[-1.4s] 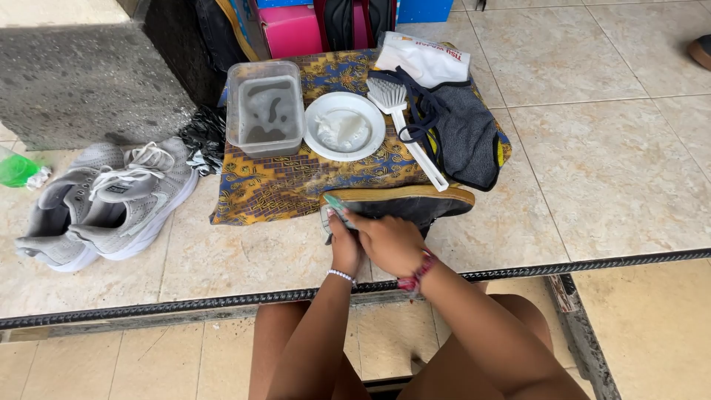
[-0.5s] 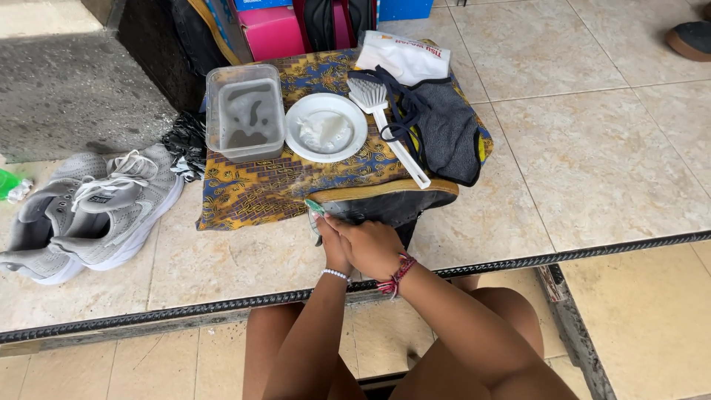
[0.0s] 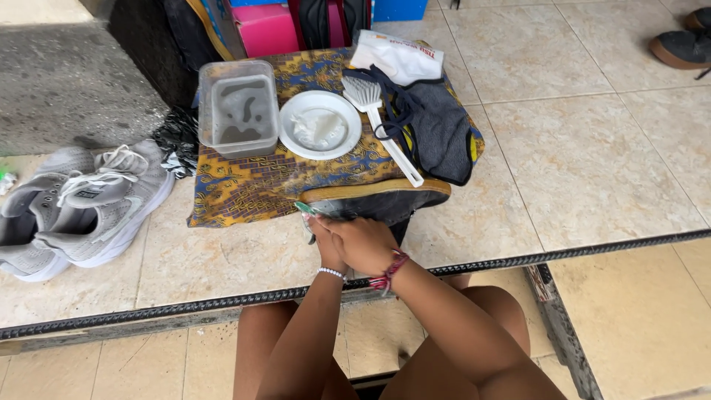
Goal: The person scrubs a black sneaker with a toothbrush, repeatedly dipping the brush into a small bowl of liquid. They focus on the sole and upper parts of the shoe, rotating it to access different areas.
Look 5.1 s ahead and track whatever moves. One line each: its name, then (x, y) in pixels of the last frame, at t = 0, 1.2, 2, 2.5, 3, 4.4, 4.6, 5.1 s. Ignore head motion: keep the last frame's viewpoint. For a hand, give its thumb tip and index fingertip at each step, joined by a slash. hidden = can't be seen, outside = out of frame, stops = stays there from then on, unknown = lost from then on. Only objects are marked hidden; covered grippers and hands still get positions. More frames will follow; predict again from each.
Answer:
green toothbrush: (310, 212) (331, 223) (336, 210) (328, 225) (336, 235) (342, 211) (329, 221) (366, 213)
left hand: (328, 214)/(328, 213) (323, 229)/(340, 220) (356, 222)/(355, 247) (360, 237)/(359, 238) (376, 228)/(369, 240) (368, 235)/(364, 233) (371, 233)/(362, 234) (379, 224)/(366, 229)
right hand: (334, 234)/(319, 225) (355, 228)/(338, 228) (363, 220)/(345, 217) (352, 233)/(337, 231) (359, 240)/(351, 243) (362, 219)/(348, 218) (352, 226)/(334, 227) (397, 220)/(379, 215)

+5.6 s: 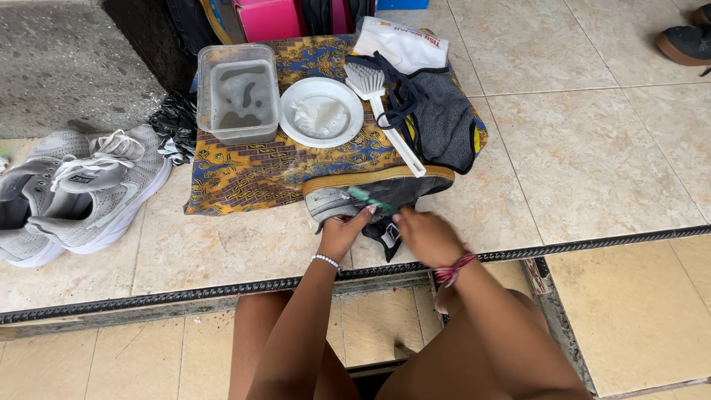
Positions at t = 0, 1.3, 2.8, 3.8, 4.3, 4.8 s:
green toothbrush: (375, 202) (356, 205) (429, 179) (364, 211) (369, 210) (401, 190)
left hand: (368, 219)/(361, 215) (371, 218)/(364, 223) (351, 208)/(360, 204) (381, 226)/(374, 229) (386, 214)/(376, 221) (386, 218)/(370, 229)
right hand: (398, 224)/(399, 231) (369, 220)/(382, 233) (462, 155)/(466, 171) (372, 189)/(388, 200) (382, 187)/(398, 198) (416, 174)/(431, 180)

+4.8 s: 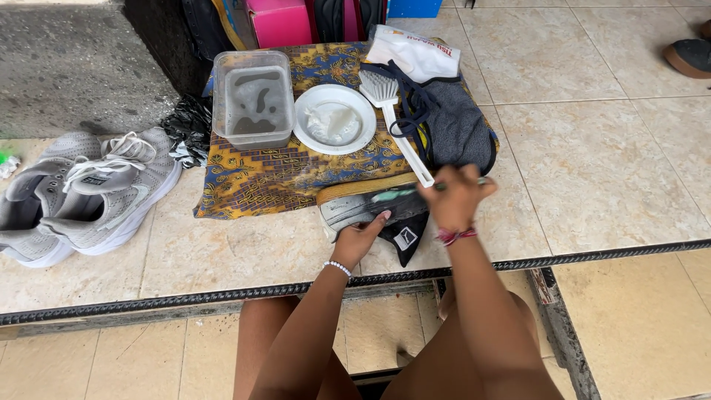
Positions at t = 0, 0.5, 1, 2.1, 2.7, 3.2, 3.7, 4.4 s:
green toothbrush: (407, 192) (398, 195) (382, 199) (358, 205) (336, 234) (354, 194) (339, 232) (366, 216)
white long-handled scrub brush: (394, 127) (394, 127) (406, 128) stops
right hand: (422, 177)/(437, 183) (416, 178)/(431, 190) (402, 181)/(407, 193) (375, 177)/(386, 194) (348, 207)/(358, 217) (367, 168)/(380, 184) (350, 205)/(364, 217) (383, 191)/(393, 203)

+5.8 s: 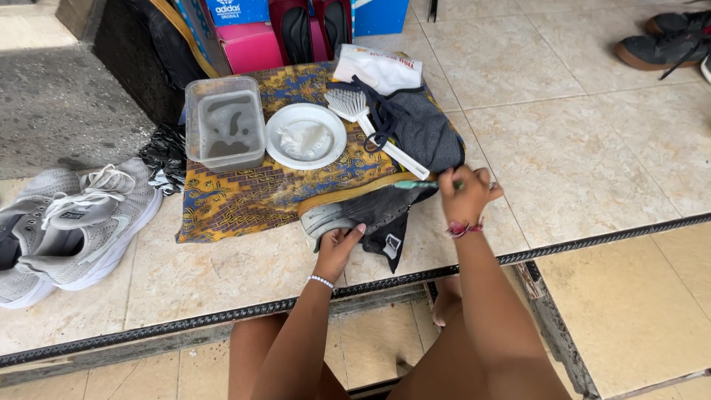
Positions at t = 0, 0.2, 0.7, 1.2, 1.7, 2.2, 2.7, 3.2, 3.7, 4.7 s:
black sneaker with gum sole: (370, 209) (370, 211) (354, 215) (350, 218) (352, 216) (351, 221) (354, 230) (350, 236) (351, 234) (360, 229)
green toothbrush: (428, 184) (390, 209) (399, 202) (422, 183) (413, 196) (382, 217) (374, 200) (266, 150) (273, 168) (337, 229)
left hand: (356, 234)/(353, 229) (353, 224)/(359, 232) (351, 215)/(351, 215) (351, 211)/(348, 209) (320, 196)/(354, 209) (332, 194)/(360, 207) (357, 228)/(362, 224) (349, 238)/(359, 232) (351, 240)/(362, 234) (364, 231)/(370, 228)
right hand: (449, 171)/(453, 184) (406, 186)/(413, 198) (411, 183)/(425, 191) (436, 172)/(449, 185) (429, 183)/(439, 197) (391, 197)/(406, 210) (393, 220)/(392, 217) (303, 155)/(290, 149) (309, 180)/(293, 170) (368, 234)/(349, 234)

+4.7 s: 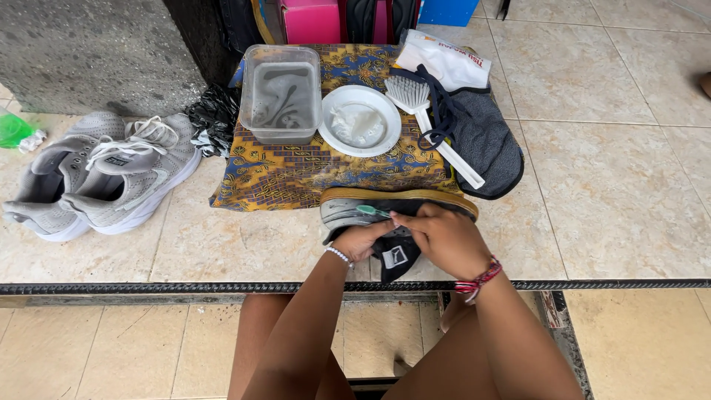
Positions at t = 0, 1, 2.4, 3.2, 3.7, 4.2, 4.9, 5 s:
black sneaker with gum sole: (397, 219) (412, 223) (411, 213) (419, 207) (421, 208) (423, 202) (413, 215) (414, 214)
green toothbrush: (382, 213) (378, 211) (368, 225) (346, 223) (353, 221) (351, 202) (393, 208) (387, 203)
left hand: (402, 221)/(406, 220) (381, 220)/(383, 216) (386, 216)/(387, 211) (388, 227)/(386, 213) (399, 222)/(397, 222) (398, 207)/(398, 212) (394, 215)/(389, 215) (392, 213)/(388, 213)
right hand: (415, 225)/(394, 221) (409, 219)/(393, 217) (387, 227)/(390, 239) (361, 229)/(374, 237) (373, 226)/(381, 221) (370, 217)/(373, 218) (419, 218)/(397, 213) (416, 217)/(395, 211)

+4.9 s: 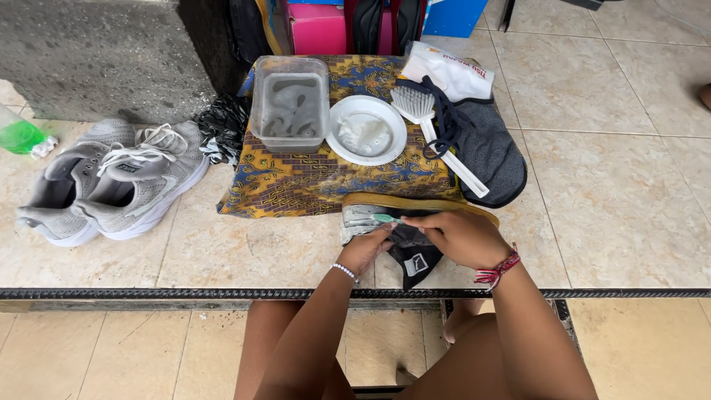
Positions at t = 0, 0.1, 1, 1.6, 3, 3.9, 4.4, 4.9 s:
black sneaker with gum sole: (413, 224) (414, 223) (399, 223) (399, 219) (396, 216) stops
green toothbrush: (393, 219) (388, 213) (383, 211) (380, 211) (337, 231) (370, 199) (345, 238) (394, 197)
left hand: (394, 224)/(389, 224) (393, 222)/(388, 222) (377, 222)/(379, 218) (374, 221)/(376, 216) (373, 226)/(374, 234) (386, 226)/(379, 237) (369, 225)/(376, 230) (390, 232)/(384, 235)
right hand: (419, 229)/(398, 224) (417, 228)/(395, 221) (416, 223)/(393, 218) (418, 232)/(389, 207) (370, 254)/(360, 254) (392, 223)/(376, 207) (377, 258)/(364, 254) (414, 231)/(396, 208)

